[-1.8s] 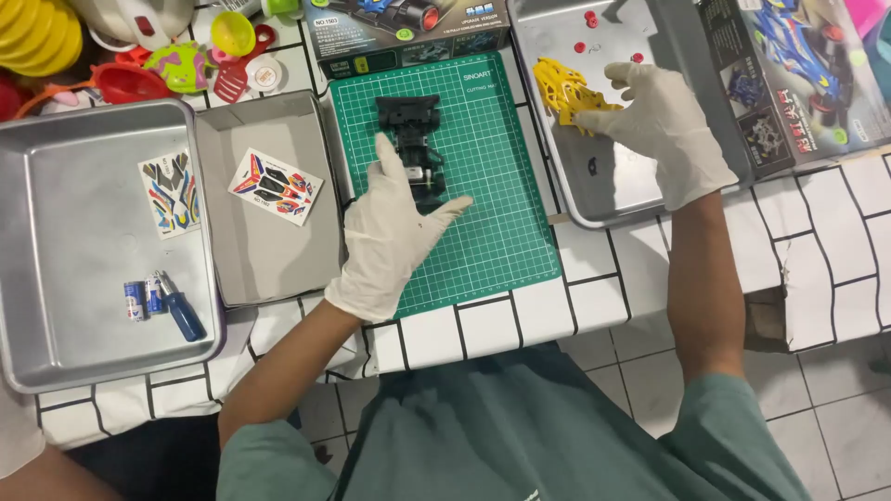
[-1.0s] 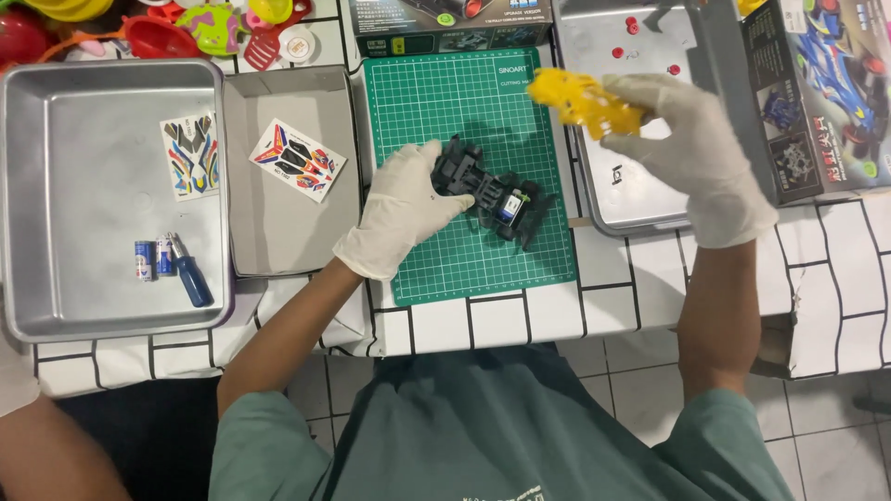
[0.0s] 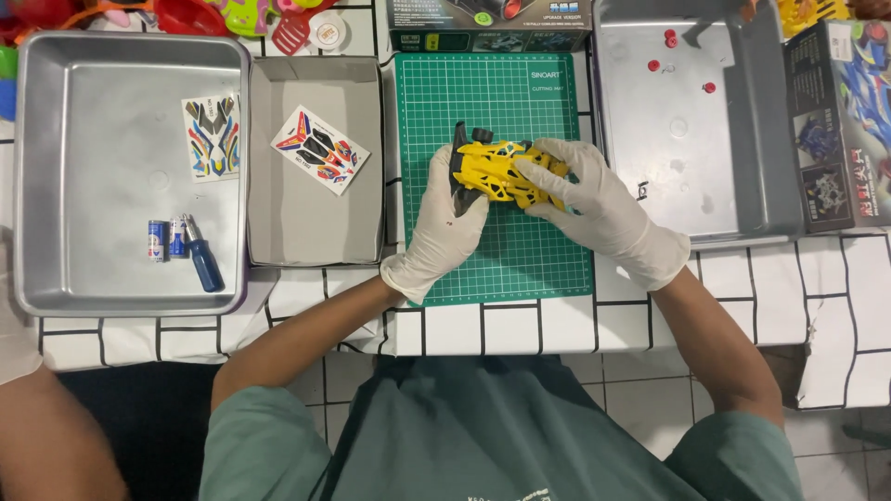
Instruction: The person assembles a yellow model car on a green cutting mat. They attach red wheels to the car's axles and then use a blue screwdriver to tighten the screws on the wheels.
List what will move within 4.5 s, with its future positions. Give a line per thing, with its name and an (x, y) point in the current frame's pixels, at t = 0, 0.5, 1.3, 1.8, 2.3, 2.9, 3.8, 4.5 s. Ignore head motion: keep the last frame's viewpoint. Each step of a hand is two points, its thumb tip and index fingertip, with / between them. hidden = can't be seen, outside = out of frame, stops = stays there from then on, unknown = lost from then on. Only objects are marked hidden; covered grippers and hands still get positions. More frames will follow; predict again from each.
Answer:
black toy car chassis: (504, 173) (494, 155) (560, 178) (521, 204) (517, 198) (512, 204) stops
yellow car body shell: (508, 171) (494, 155) (552, 198) (521, 230) (520, 223) (509, 230) stops
left hand: (481, 190)/(467, 142) (465, 167)/(444, 137) (533, 225)/(461, 121) (512, 225)/(517, 195) (516, 229)/(509, 183) (511, 230)/(503, 189) (511, 225)/(500, 188) (509, 217)/(501, 180)
right hand: (528, 208)/(519, 163) (539, 183)/(602, 93) (555, 223)/(584, 158) (608, 194)/(612, 135) (640, 184)/(633, 174) (534, 215)/(527, 217) (534, 214)/(517, 213) (531, 205)/(535, 197)

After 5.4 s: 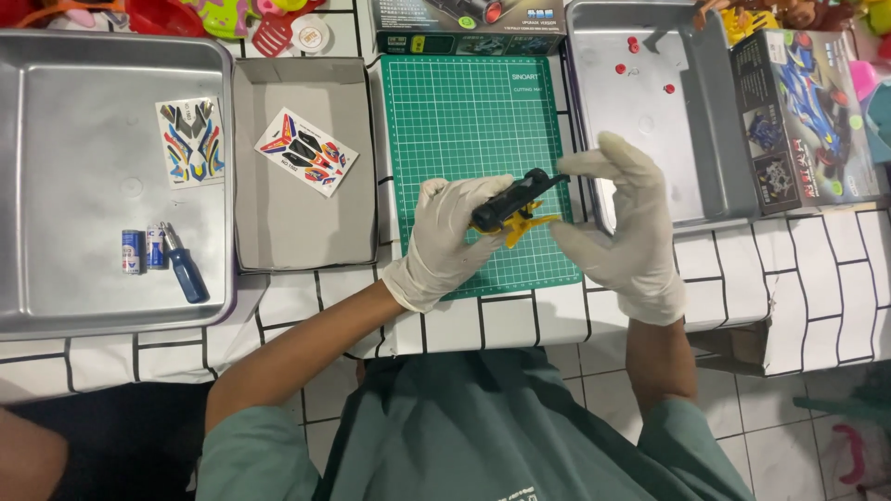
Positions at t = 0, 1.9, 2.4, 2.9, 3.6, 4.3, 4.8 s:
black toy car chassis: (514, 200) (498, 169) (497, 168) (484, 173) (487, 170) (496, 179) (503, 198)
yellow car body shell: (521, 225) (501, 167) (501, 162) (489, 170) (492, 169) (503, 177) (506, 197)
small red wheel: (668, 88) (715, 74) (682, 112) (559, 196) (549, 189) (560, 211) (529, 259)
small red wheel: (621, 68) (621, 68) (621, 68) (621, 68) (621, 68) (621, 68) (636, 40)
left hand: (519, 225)/(506, 188) (503, 203)/(497, 142) (492, 194)/(501, 146) (481, 205)/(491, 152) (494, 201)/(486, 152) (508, 210)/(505, 160) (488, 225)/(520, 187)
right hand: (543, 222)/(605, 138) (704, 81)/(696, 68) (659, 118)/(668, 94) (544, 207)/(548, 172) (541, 203)/(545, 175) (654, 105)/(650, 90) (644, 44)/(658, 75)

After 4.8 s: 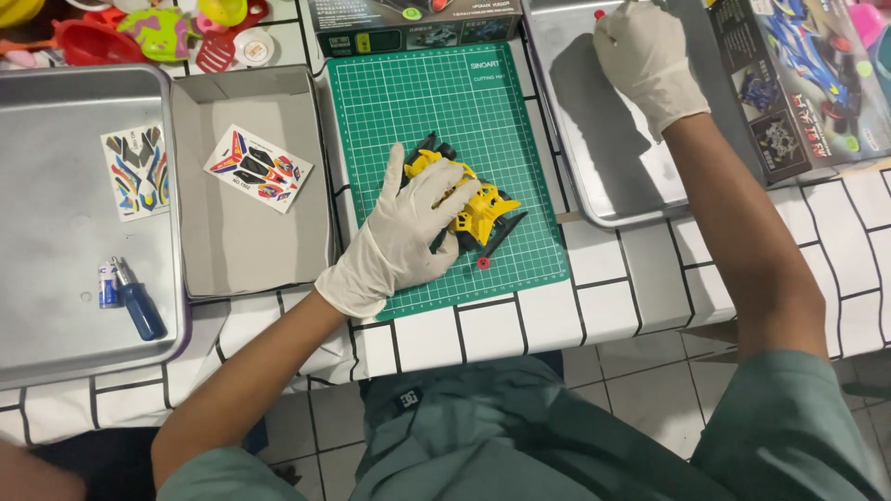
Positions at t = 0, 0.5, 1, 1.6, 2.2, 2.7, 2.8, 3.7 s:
black toy car chassis: (459, 199) (445, 190) (444, 183) (444, 184) (442, 184) (453, 181) (458, 182) (460, 173)
yellow car body shell: (462, 198) (447, 189) (446, 182) (446, 183) (444, 183) (456, 177) (460, 176) (464, 165)
small red wheel: (483, 263) (455, 261) (451, 256) (452, 256) (450, 256) (434, 249) (436, 247) hidden
small red wheel: (600, 15) (577, 133) (510, 222) (507, 223) (506, 220) (503, 235) (505, 235) (493, 240)
small red wheel: (606, 22) (606, 22) hidden hidden hidden hidden (601, 11) (580, 105)
left hand: (448, 230)/(475, 184) (429, 223)/(470, 186) (421, 220)/(473, 187) (423, 221)/(473, 188) (421, 217)/(470, 185) (403, 195)/(469, 178) (415, 195)/(467, 174) (511, 205)/(457, 179)
right hand: (608, 18)/(627, 49) (573, 139)/(576, 117) (511, 228)/(508, 209) (510, 228)/(510, 218) (509, 237)/(519, 227) (629, 39)/(652, 30) (604, 11)/(616, 6) (587, 115)/(580, 84)

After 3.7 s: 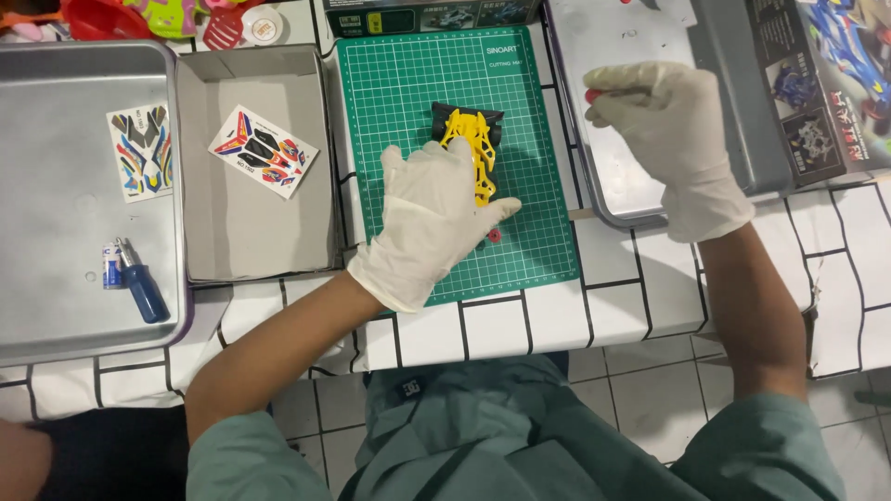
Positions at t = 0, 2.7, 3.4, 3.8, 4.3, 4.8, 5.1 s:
black toy car chassis: (464, 164) (452, 219) stops
yellow car body shell: (468, 156) (463, 218) stops
small red wheel: (593, 96) (501, 259) stops
left hand: (515, 200)/(460, 170) (424, 237)/(474, 185) (415, 232)/(474, 185) stops

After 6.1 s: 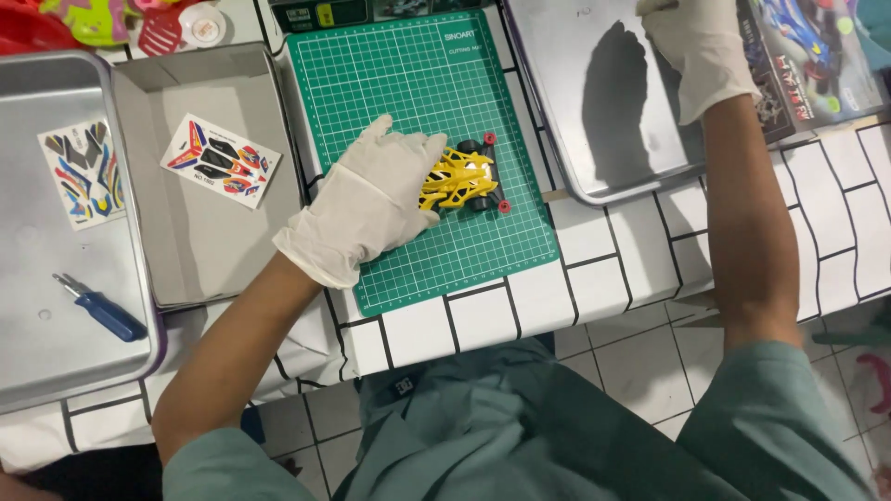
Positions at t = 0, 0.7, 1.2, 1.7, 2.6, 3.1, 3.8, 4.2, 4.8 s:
black toy car chassis: (443, 182) (434, 211) stops
yellow car body shell: (451, 180) (442, 210) stops
small red wheel: (504, 206) (489, 252) stops
small red wheel: (489, 139) (496, 183) stops
left hand: (435, 227)/(442, 151) (416, 247)/(436, 192) (416, 245)/(442, 185) stops
right hand: (674, 26)/outside (586, 67)/(580, 70) (500, 174)/(490, 169) (496, 174)/(491, 171) (494, 182)/(492, 175) (500, 173)/(480, 166) (502, 179)/(482, 160) (499, 180)/(485, 163) (508, 174)/(481, 162)

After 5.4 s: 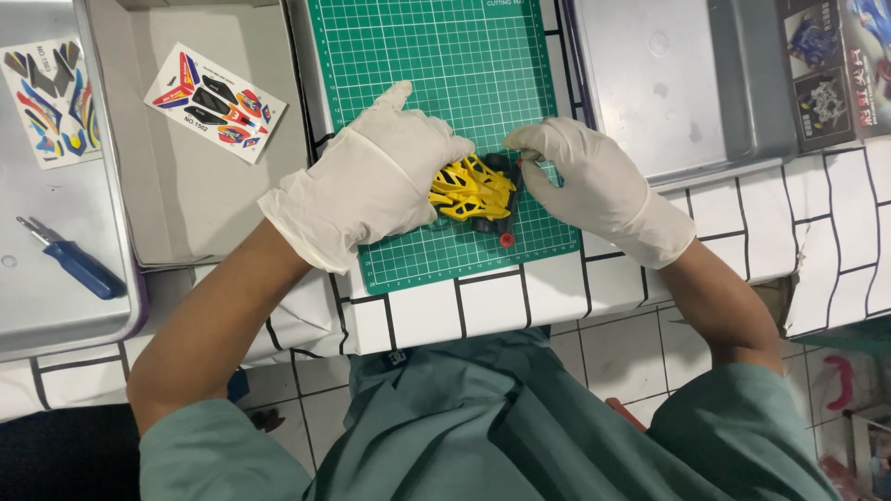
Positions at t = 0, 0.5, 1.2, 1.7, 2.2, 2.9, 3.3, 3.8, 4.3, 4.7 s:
black toy car chassis: (451, 185) (454, 186) (451, 150) stops
yellow car body shell: (462, 188) (464, 188) (461, 149) stops
small red wheel: (507, 239) (509, 239) (516, 190) (516, 189) (513, 189) (512, 189) (511, 192) (511, 194) hidden hidden
small red wheel: (521, 163) (526, 164) (514, 114) stops
tiny silver screw: (522, 156) (526, 162) (514, 112) stops
left hand: (432, 224)/(461, 161) (424, 238)/(466, 159) (430, 206)/(450, 117) (431, 206)/(448, 120) (430, 197)/(436, 133) (425, 203)/(441, 120) (424, 205)/(442, 120) (425, 207)/(441, 124) (427, 202)/(447, 114) (425, 206)/(437, 127)
right hand: (533, 160)/(514, 143) (705, 17)/(670, 11) outside/(741, 1) outside (690, 2)/outside (520, 188)/(515, 174) (516, 191)/(515, 186) (518, 190)/(515, 191) stops

